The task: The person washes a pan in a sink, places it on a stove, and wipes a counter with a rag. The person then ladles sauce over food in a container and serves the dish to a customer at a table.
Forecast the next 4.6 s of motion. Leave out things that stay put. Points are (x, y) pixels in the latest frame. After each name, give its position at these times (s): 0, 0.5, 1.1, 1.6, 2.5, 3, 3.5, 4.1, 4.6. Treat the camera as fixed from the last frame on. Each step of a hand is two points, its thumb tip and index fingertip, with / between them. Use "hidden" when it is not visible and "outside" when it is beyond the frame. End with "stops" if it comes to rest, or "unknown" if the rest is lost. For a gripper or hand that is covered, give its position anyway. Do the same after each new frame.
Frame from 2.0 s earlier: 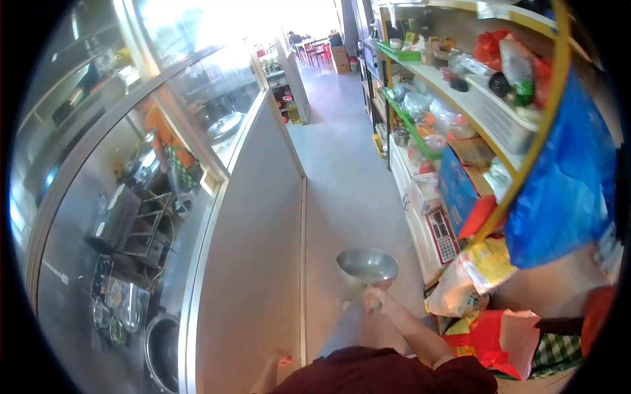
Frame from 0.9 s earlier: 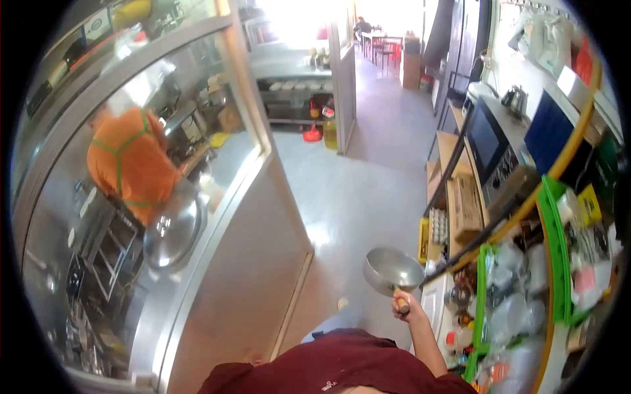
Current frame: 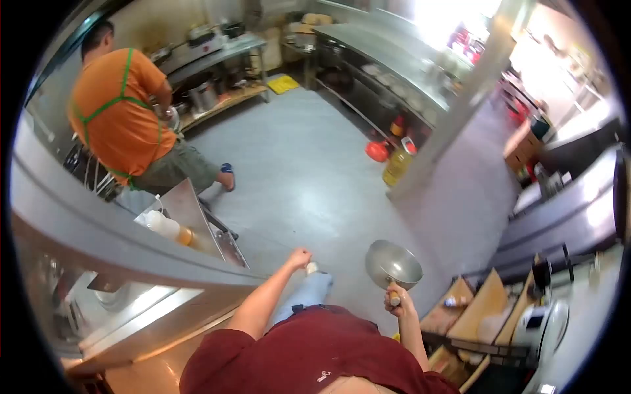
empty metal saucepan with wooden handle: (393, 266) (387, 154) (349, 73) (312, 45) (279, 43) hidden hidden hidden hidden
left hand: (311, 255)/(311, 259) (320, 147)/(319, 151) (279, 158)/(282, 163) (264, 83)/(264, 86) (260, 86)/(260, 86) (272, 70)/(274, 71) (288, 71)/(289, 74) (276, 60)/(278, 63) (267, 66)/(268, 68)
right hand: (390, 288)/(391, 292) (392, 177)/(392, 181) (356, 84)/(357, 86) (321, 55)/(322, 57) (287, 47)/(288, 49) (263, 54)/(263, 55) (265, 59)/(265, 60) (267, 50)/(268, 51) (232, 22)/(231, 23)

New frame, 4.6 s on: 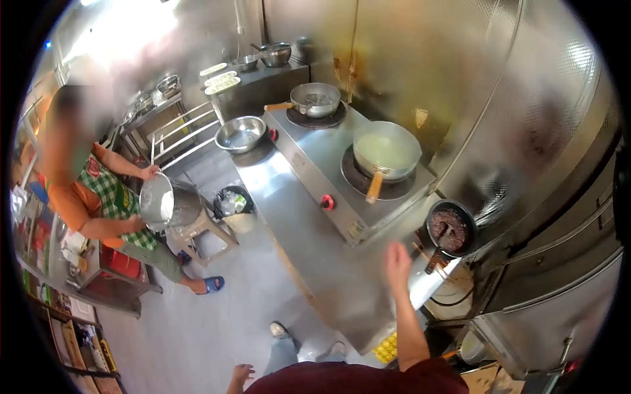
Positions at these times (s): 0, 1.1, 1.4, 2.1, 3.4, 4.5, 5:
long-handled metal skimmer: (311, 101) (311, 101) (309, 94) (263, 362) hidden hidden hidden
left hand: (249, 367)/(252, 368) (230, 237)/(233, 241) (220, 220)/(219, 222) (260, 263)/(258, 264) (375, 366)/(372, 366) (253, 344)/(254, 344) (206, 353)/(208, 353)
right hand: (391, 250)/(390, 248) (309, 107)/(306, 116) (302, 96)/(302, 98) (221, 369)/(223, 372) unknown

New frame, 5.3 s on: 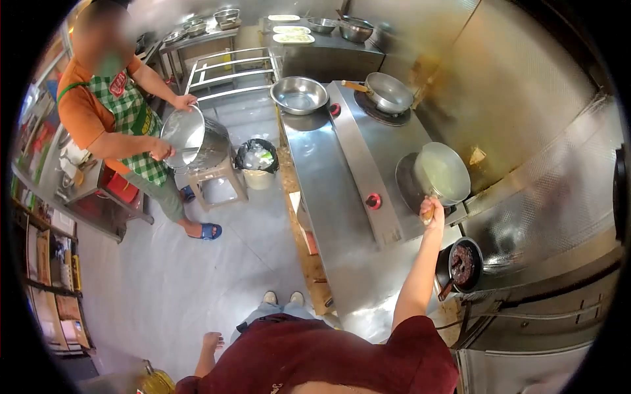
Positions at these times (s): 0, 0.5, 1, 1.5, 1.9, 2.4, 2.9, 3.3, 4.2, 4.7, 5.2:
hammered metal saucepan with wooden handle: (442, 174) (440, 173) (378, 169) (160, 237) (83, 262) (49, 264) (36, 235) (36, 203) (60, 125) (81, 92) (98, 69)
left hand: (218, 332)/(220, 333) (220, 323)/(222, 324) (218, 344)/(221, 344) (186, 376)/(190, 375) (139, 349)/(143, 349) (166, 361)/(168, 363) (64, 307)/(66, 307) (61, 272)/(62, 275) (59, 162)/(59, 165) (66, 159)/(66, 161) (89, 68)/(90, 67)
right hand: (432, 195)/(430, 197) (436, 204)/(440, 213) (383, 241)/(381, 236) (173, 311)/(174, 306) (91, 291)/(93, 288) (50, 264)/(52, 263) (35, 240)/(36, 239) (33, 211)/(34, 211) (49, 136)/(51, 135) (69, 99)/(71, 98) (88, 73)/(89, 73)

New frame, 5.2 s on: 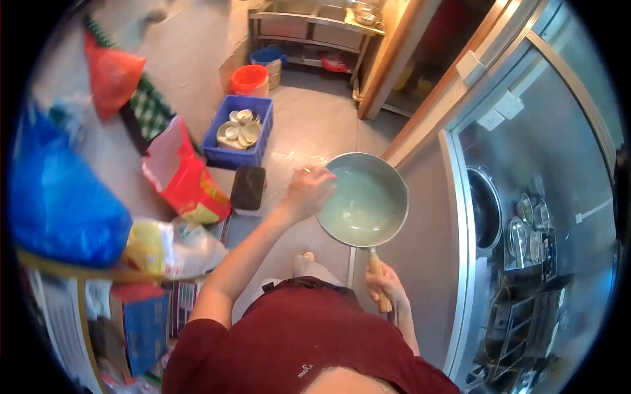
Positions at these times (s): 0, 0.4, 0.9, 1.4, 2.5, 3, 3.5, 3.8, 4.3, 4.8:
hammered metal saucepan with wooden handle: (362, 200) (351, 95) (347, 43) (340, 11) outside (336, 2) (329, 3) outside outside (329, 1)
left hand: (333, 189)/(332, 181) (351, 117)/(340, 114) (351, 47)/(350, 47) (277, 39)/(276, 41) (304, 3)/(304, 5) (307, 8)/(307, 10) (312, 9)/(312, 11) outside/(328, 1) (323, 1)/(322, 2) (319, 2)/(319, 3)
right hand: (369, 276)/(370, 270) (367, 138)/(367, 141) (353, 60)/(354, 63) (348, 21)/(349, 23) (341, 4)/(342, 5) (337, 6)/(339, 6) (337, 8)/(338, 7) outside/(329, 0) outside/(338, 0) (345, 5)/(343, 8)

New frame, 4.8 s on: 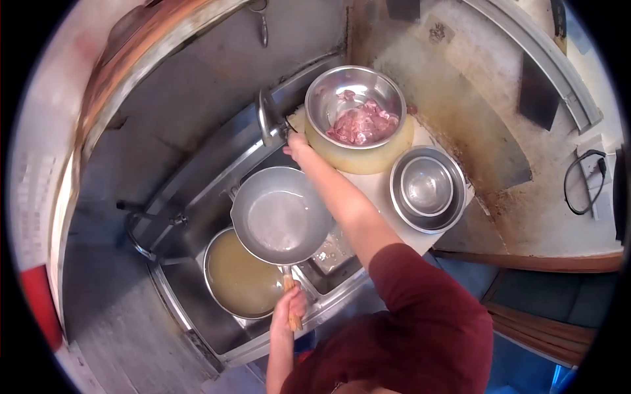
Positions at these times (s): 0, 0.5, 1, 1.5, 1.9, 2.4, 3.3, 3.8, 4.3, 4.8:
hammered metal saucepan with wooden handle: (282, 216) (287, 209) (297, 202) (303, 189) (279, 195) (293, 191) (271, 190) (281, 191) (280, 200) (280, 199)
steel wool scrubber: hidden hidden hidden hidden hidden (476, 155) (294, 208) (253, 192) (243, 192) (284, 231)
left hand: (295, 288)/(296, 287) (301, 277)/(302, 275) (304, 267)/(305, 265) (310, 257)/(310, 254) (312, 258)/(306, 256) (305, 259)/(307, 255) (291, 262)/(291, 258) (310, 264)/(307, 259) (304, 272)/(302, 267) (299, 270)/(296, 265)
right hand: (289, 128)/(288, 135) (285, 134)/(291, 133) (276, 161)/(277, 160) (409, 147)/(404, 139) (467, 179)/(464, 166) (478, 163)/(478, 149) (301, 209)/(286, 199) (256, 194)/(253, 183) (255, 189)/(254, 187) (289, 233)/(281, 225)

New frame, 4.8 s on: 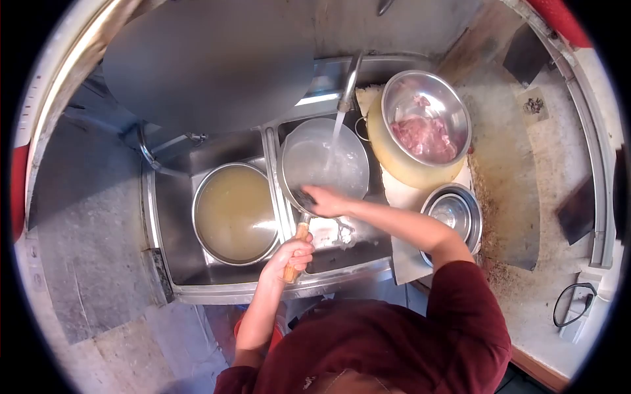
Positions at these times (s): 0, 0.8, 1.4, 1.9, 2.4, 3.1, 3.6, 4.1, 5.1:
hammered metal saucepan with wooden handle: (323, 167) (314, 170) (312, 173) (318, 174) (303, 172) (313, 157) (325, 174) (323, 179) (316, 163)
steel wool scrubber: (307, 198) (341, 148) (292, 136) (283, 178) (322, 176) (365, 144) (327, 127) (319, 127) (369, 169)
left hand: (308, 246)/(307, 240) (305, 250)/(302, 244) (308, 258)/(305, 251) (314, 256)/(311, 250) (307, 256)/(303, 248) (318, 241)/(313, 237) (326, 243)/(323, 242) (320, 256)/(315, 253) (317, 239)/(316, 233)
right hand: (311, 202)/(305, 191) (336, 157)/(332, 151) (307, 143)/(302, 135) (283, 178)/(284, 169) (327, 178)/(325, 173) (375, 158)/(373, 138) (332, 140)/(327, 128) (327, 129)/(323, 122) (363, 171)/(371, 164)

